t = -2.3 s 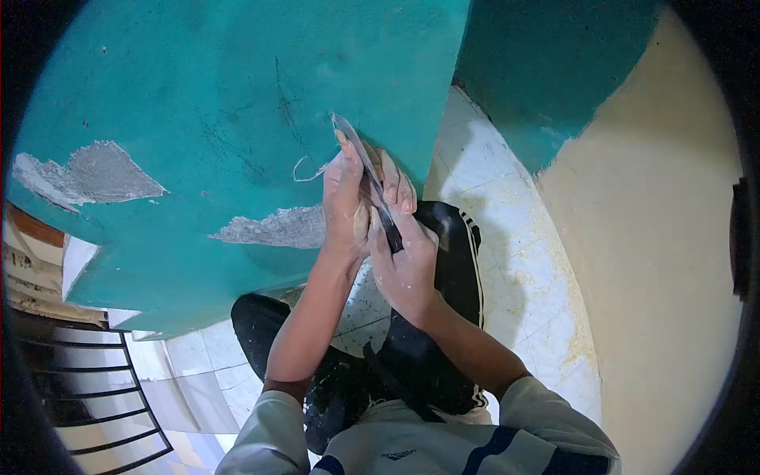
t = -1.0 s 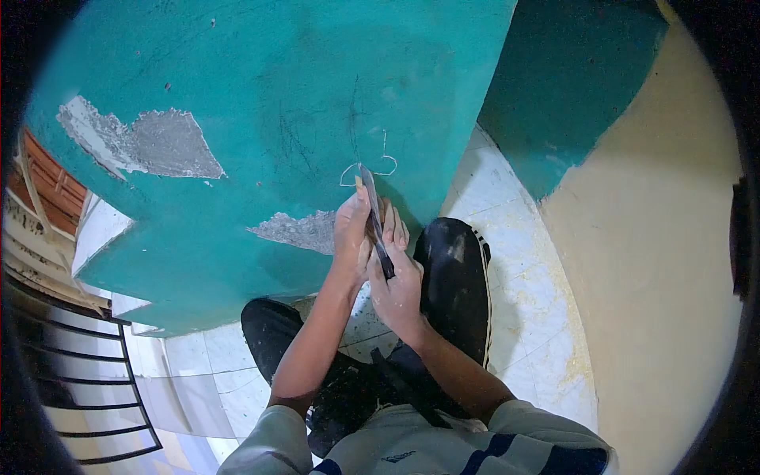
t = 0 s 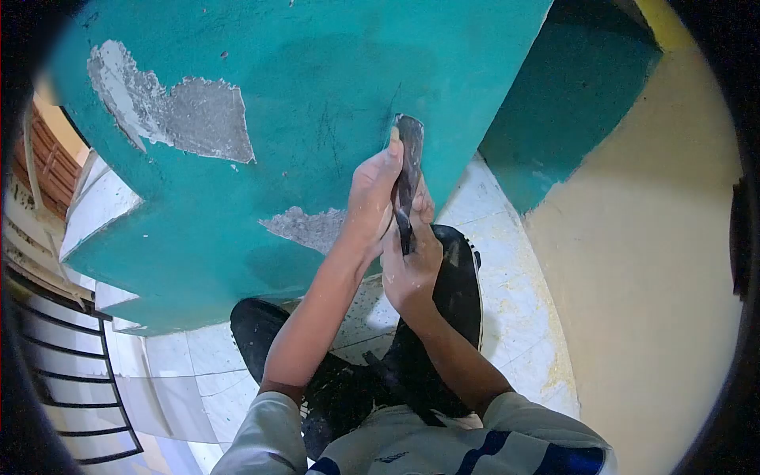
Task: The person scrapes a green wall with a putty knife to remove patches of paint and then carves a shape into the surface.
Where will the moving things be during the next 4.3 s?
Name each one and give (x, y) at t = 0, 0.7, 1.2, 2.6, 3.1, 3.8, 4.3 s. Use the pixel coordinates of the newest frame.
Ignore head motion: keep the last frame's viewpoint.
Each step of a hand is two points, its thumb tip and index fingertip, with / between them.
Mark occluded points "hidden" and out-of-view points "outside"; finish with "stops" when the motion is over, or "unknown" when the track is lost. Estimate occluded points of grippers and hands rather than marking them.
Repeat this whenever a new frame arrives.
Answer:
metal putty knife with black handle: (406, 185) (390, 223) (403, 191) (425, 211) (417, 213) (420, 198) (431, 196)
left hand: (393, 143)/(415, 174) (376, 188)/(395, 214) (387, 154)/(405, 182) (415, 185)/(429, 206) (406, 184)/(420, 204) (413, 163)/(425, 187) (416, 163)/(434, 185)
right hand: (392, 227)/(402, 199) (384, 257)/(394, 231) (392, 234)/(401, 206) (421, 244)/(419, 231) (414, 244)/(414, 229) (412, 231)/(419, 207) (422, 230)/(432, 207)

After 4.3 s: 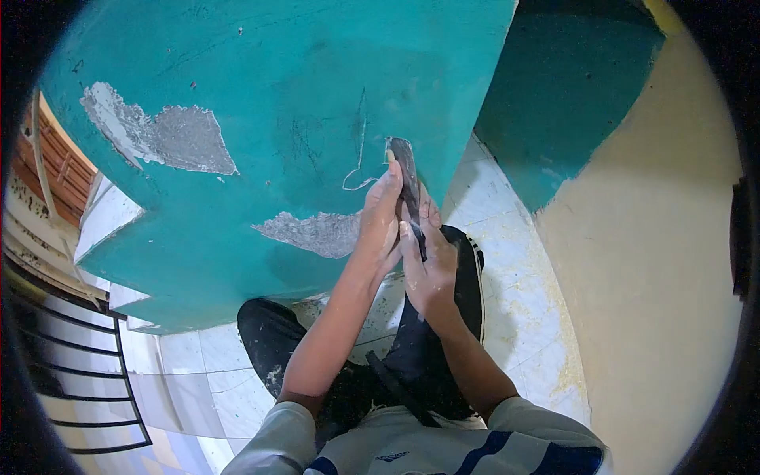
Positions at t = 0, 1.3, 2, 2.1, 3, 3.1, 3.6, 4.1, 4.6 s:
metal putty knife with black handle: (411, 197) (375, 214) (392, 208) (403, 201) (431, 165) (428, 163) (430, 151) (423, 138) (431, 178)
left hand: (393, 165)/(414, 186) (389, 156)/(401, 184) (397, 148)/(412, 181) (399, 150)/(416, 178) (395, 141)/(426, 151) (394, 141)/(421, 151) (402, 130)/(419, 138) (399, 118)/(408, 123) (404, 163)/(416, 150)
right hand: (404, 232)/(414, 209) (341, 232)/(370, 197) (364, 229)/(379, 194) (382, 229)/(395, 194) (442, 203)/(438, 175) (445, 200)/(439, 171) (468, 185)/(450, 148) (483, 158)/(472, 142) (465, 205)/(437, 173)

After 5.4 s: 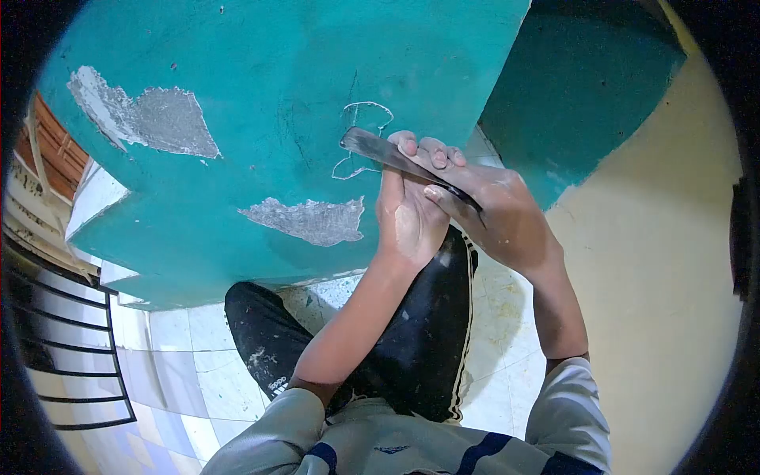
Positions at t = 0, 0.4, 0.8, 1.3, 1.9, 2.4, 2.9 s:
metal putty knife with black handle: (412, 169) (412, 167) (393, 174) (393, 174) (371, 189) (348, 191) (339, 187)
left hand: (395, 144)/(409, 153) (381, 142)/(405, 154) (372, 147)/(394, 161) (392, 145)/(399, 157) (365, 153)/(377, 175) (342, 146)/(359, 184) (331, 155)/(328, 188)
right hand: (446, 203)/(433, 167) (452, 199)/(443, 169) (439, 214)/(425, 190) (432, 212)/(425, 186) (380, 224)/(379, 192) (314, 230)/(345, 187) (277, 218)/(318, 181)

